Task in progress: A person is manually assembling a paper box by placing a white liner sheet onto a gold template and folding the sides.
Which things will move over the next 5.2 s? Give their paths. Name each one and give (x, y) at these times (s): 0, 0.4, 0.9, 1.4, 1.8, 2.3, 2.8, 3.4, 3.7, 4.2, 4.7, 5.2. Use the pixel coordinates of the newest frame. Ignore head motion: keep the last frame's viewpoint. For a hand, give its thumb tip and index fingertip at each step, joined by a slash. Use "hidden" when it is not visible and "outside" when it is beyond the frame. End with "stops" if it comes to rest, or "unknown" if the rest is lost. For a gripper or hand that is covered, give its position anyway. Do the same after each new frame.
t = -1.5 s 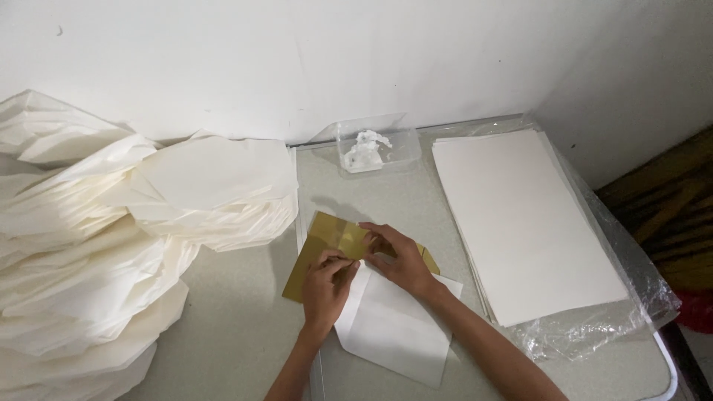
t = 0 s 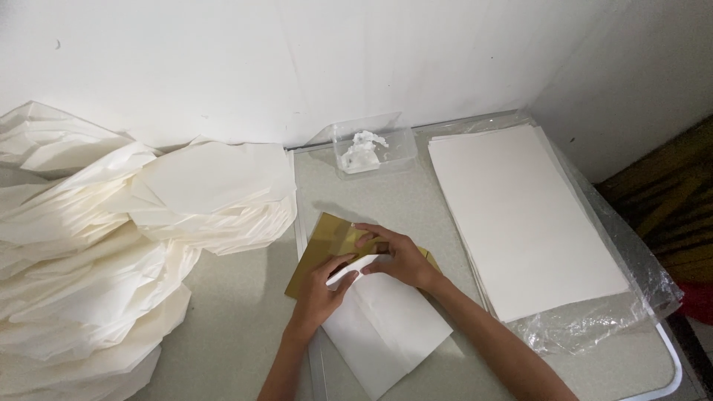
left hand: (361, 269)/(357, 256) (360, 269)/(360, 268) (356, 269)/(360, 276) (355, 272)/(361, 281) (360, 270)/(361, 272) (355, 270)/(357, 273) (355, 274)/(355, 274) (349, 272)/(346, 273) (358, 270)/(353, 273) (360, 276)/(354, 259) (357, 275)/(356, 256) (364, 285)/(352, 246)
right hand: (362, 272)/(355, 226) (365, 263)/(360, 224) (363, 266)/(360, 222) (362, 269)/(359, 225) (361, 269)/(357, 227) (364, 263)/(363, 220) (365, 266)/(363, 223) (363, 270)/(360, 224) (361, 272)/(356, 229) (366, 257)/(363, 220) (361, 275)/(355, 225) (361, 280)/(354, 221)

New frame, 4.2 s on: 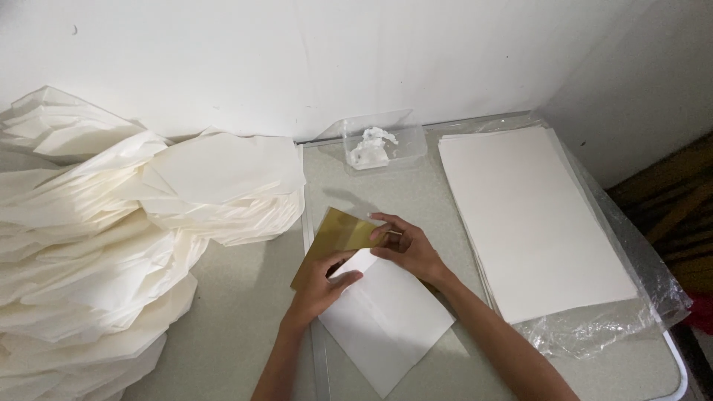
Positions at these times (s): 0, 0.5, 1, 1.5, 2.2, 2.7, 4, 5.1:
left hand: (366, 271)/(361, 254) (363, 271)/(362, 251) (370, 280)/(359, 241) (365, 280)/(358, 238) (361, 266)/(360, 270) (361, 264)/(362, 269) (360, 266)/(360, 261) (355, 266)/(353, 263)
right hand: (372, 253)/(370, 215) (367, 270)/(363, 221) (367, 276)/(362, 217) (365, 282)/(361, 219) (367, 269)/(372, 208) (366, 265)/(372, 207) stops

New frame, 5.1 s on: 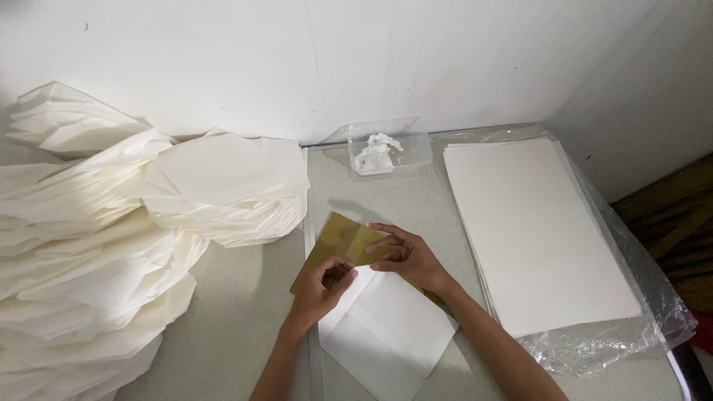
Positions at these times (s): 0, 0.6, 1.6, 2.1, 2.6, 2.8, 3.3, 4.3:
folded white paper liner: (387, 332) (379, 329) (373, 337) (374, 337) (374, 336) (375, 335) (378, 336) (385, 333)
left hand: (357, 273)/(355, 270) (363, 283)/(363, 273) (354, 270)/(359, 269) (354, 269)/(360, 266) (354, 268)/(363, 265) (365, 275)/(364, 264) (354, 266)/(358, 264) (366, 297)/(367, 269)
right hand: (372, 268)/(369, 226) (376, 275)/(357, 242) (364, 269)/(360, 233) (365, 280)/(351, 245) (371, 269)/(358, 239) stops

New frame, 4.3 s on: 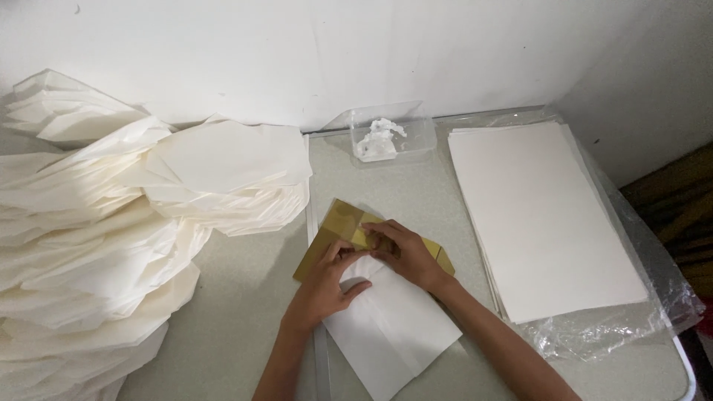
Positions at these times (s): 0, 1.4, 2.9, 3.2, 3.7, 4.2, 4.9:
left hand: (369, 284)/(369, 256) (351, 257)/(359, 250) (359, 268)/(366, 246) (361, 273)/(370, 253) (354, 259)/(363, 245) (351, 255)/(358, 248) (364, 260)/(356, 243)
right hand: (372, 253)/(364, 227) (388, 253)/(354, 236) (379, 250)/(359, 230) (383, 256)/(362, 232) (369, 257)/(355, 232) (376, 244)/(369, 217) (379, 246)/(378, 210)

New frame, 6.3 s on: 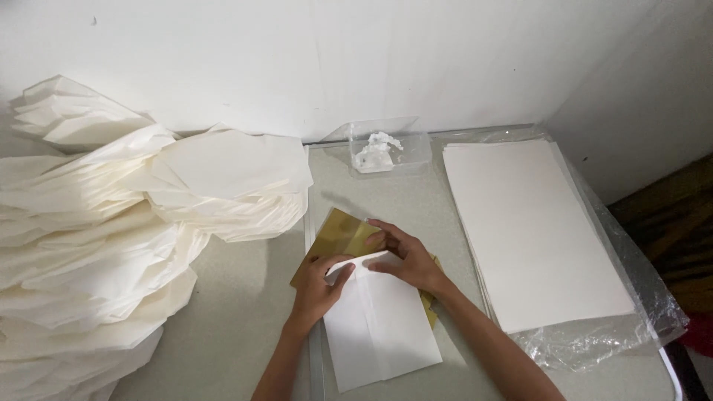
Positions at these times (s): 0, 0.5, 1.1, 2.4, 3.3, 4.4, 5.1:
folded white paper liner: (379, 320) (378, 323) (374, 325) (384, 335) (372, 322) (379, 326) (367, 322)
left hand: (354, 264)/(353, 258) (361, 270)/(355, 262) (356, 272)/(354, 262) (370, 269)/(367, 269) (348, 264)/(342, 264) (348, 264)/(345, 265) (341, 259)/(339, 262)
right hand: (369, 268)/(368, 222) (371, 260)/(366, 224) (373, 258)/(374, 219) (370, 265)/(369, 223) (371, 257)/(382, 207) (368, 267)/(370, 219) (368, 269)/(366, 224)

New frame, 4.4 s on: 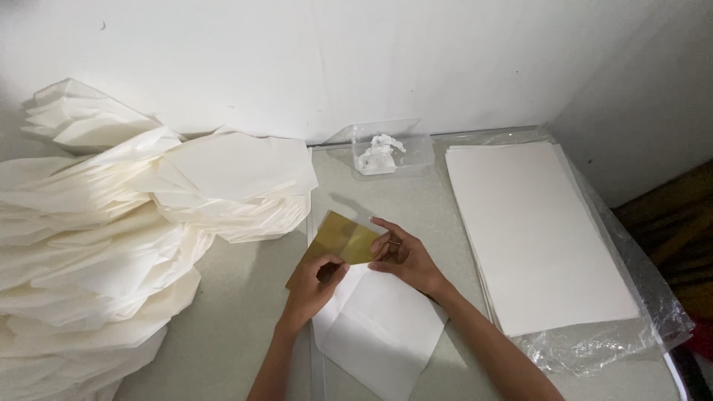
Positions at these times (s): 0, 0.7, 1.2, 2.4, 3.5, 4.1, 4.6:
folded white paper liner: (380, 327) (368, 324) (339, 295) (368, 275) (405, 272) (410, 273) (411, 272)
left hand: (350, 265)/(346, 266) (342, 261)/(340, 263) (295, 243)/(296, 244) (329, 259)/(321, 233) (341, 263)/(328, 236) (359, 282)/(356, 244) (359, 287)/(355, 244)
right hand: (369, 268)/(372, 221) (370, 271)/(368, 226) (371, 265)/(370, 224) (405, 230)/(402, 210) (373, 278)/(372, 235) (356, 293)/(364, 233) (356, 275)/(362, 223)

